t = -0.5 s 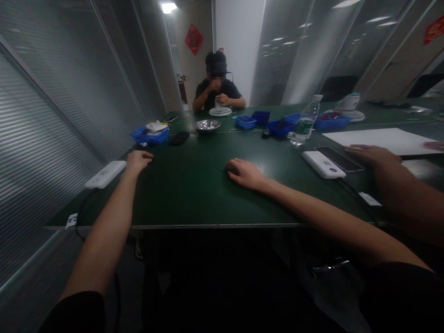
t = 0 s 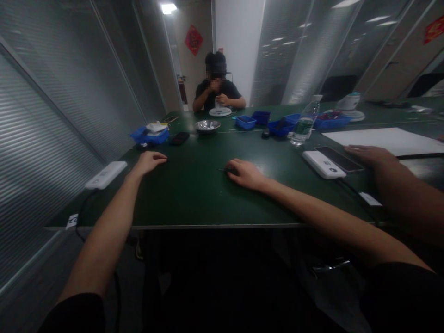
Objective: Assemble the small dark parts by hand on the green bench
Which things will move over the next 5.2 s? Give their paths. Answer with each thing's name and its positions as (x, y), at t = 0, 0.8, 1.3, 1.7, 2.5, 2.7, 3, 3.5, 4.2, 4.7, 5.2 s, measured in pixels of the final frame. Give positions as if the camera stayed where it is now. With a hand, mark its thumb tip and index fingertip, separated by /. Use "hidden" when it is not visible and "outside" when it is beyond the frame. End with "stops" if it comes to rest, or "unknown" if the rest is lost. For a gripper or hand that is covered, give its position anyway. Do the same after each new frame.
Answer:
small black plastic part: (165, 160) (207, 174) (212, 177) (208, 174) (210, 176) (212, 177) (214, 179) (214, 178) (213, 177) (216, 180) (176, 158)
left hand: (166, 162)/(167, 159) (204, 176)/(207, 172) (209, 179)/(212, 176) (206, 177)/(209, 173) (208, 178)/(210, 175) (209, 179)/(212, 175) (211, 180)/(216, 177) (212, 181)/(217, 171) (210, 179)/(214, 175) (212, 181)/(218, 178) (175, 160)/(178, 158)

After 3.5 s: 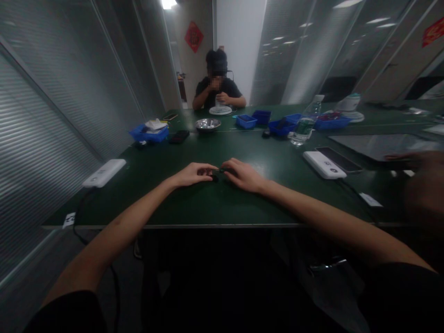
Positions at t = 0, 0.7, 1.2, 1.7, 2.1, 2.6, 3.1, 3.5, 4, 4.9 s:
small black plastic part: (214, 178) (213, 177) (216, 179) (175, 157) (150, 157) (148, 156) hidden hidden hidden (150, 153)
left hand: (212, 180)/(218, 170) (210, 178)/(215, 174) (213, 180)/(218, 178) (175, 159)/(177, 156) (153, 159)/(150, 157) (146, 161)/(148, 155) (147, 160)/(148, 157) (145, 159)/(148, 156) (146, 158)/(149, 155) (155, 159)/(154, 152)

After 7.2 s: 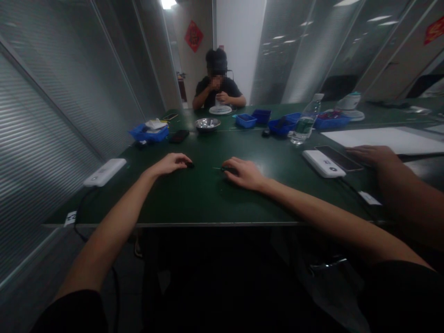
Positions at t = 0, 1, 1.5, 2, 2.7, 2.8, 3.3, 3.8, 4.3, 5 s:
small black plastic part: (190, 165) (150, 155) (150, 155) (150, 155) hidden hidden hidden hidden hidden hidden
left hand: (187, 167)/(191, 163) (145, 155)/(143, 156) unknown

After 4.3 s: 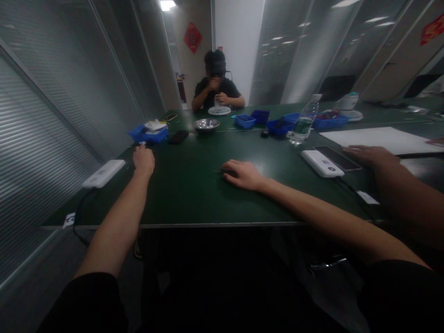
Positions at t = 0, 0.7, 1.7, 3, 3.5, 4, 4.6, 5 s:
small black plastic part: hidden hidden hidden (154, 153) (171, 154) (193, 159) (210, 168) (211, 169)
left hand: (152, 154)/(152, 155) (154, 154)/(152, 153) (155, 154)/(153, 153) (154, 155)/(155, 153) (173, 156)/(174, 154) (192, 161)/(194, 159) (209, 170)/(211, 168) (210, 169)/(211, 167)

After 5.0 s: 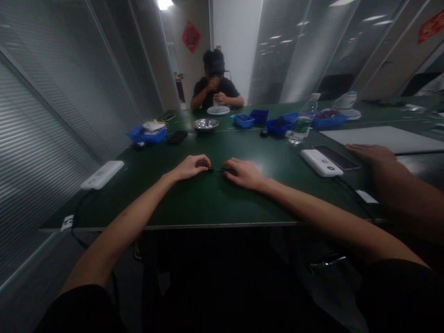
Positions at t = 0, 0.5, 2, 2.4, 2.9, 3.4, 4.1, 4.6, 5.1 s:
small black plastic part: (210, 169) (212, 170) (214, 169) (200, 159) (209, 164) (205, 162) (208, 165) (185, 155) (155, 153)
left hand: (210, 170)/(211, 167) (211, 171)/(212, 166) (210, 171)/(217, 166) (199, 164)/(203, 159) (212, 172)/(215, 161) (203, 166)/(207, 161) (207, 168)/(211, 164) (185, 158)/(185, 156) (157, 157)/(154, 155)

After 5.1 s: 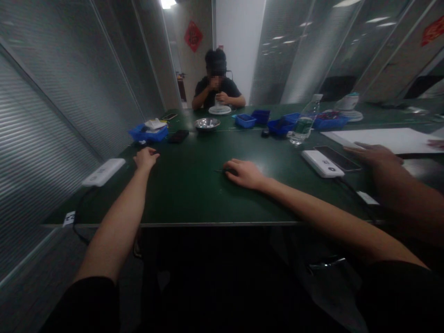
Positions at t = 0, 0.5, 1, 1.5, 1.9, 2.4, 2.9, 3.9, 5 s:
left hand: (158, 155)/(155, 153) (159, 156)/(155, 151) (158, 156)/(154, 152) (157, 157)/(154, 153) (157, 157)/(155, 153) (161, 154)/(154, 151) (166, 155)/(163, 157) (154, 147)/(153, 147) (152, 149)/(151, 147)

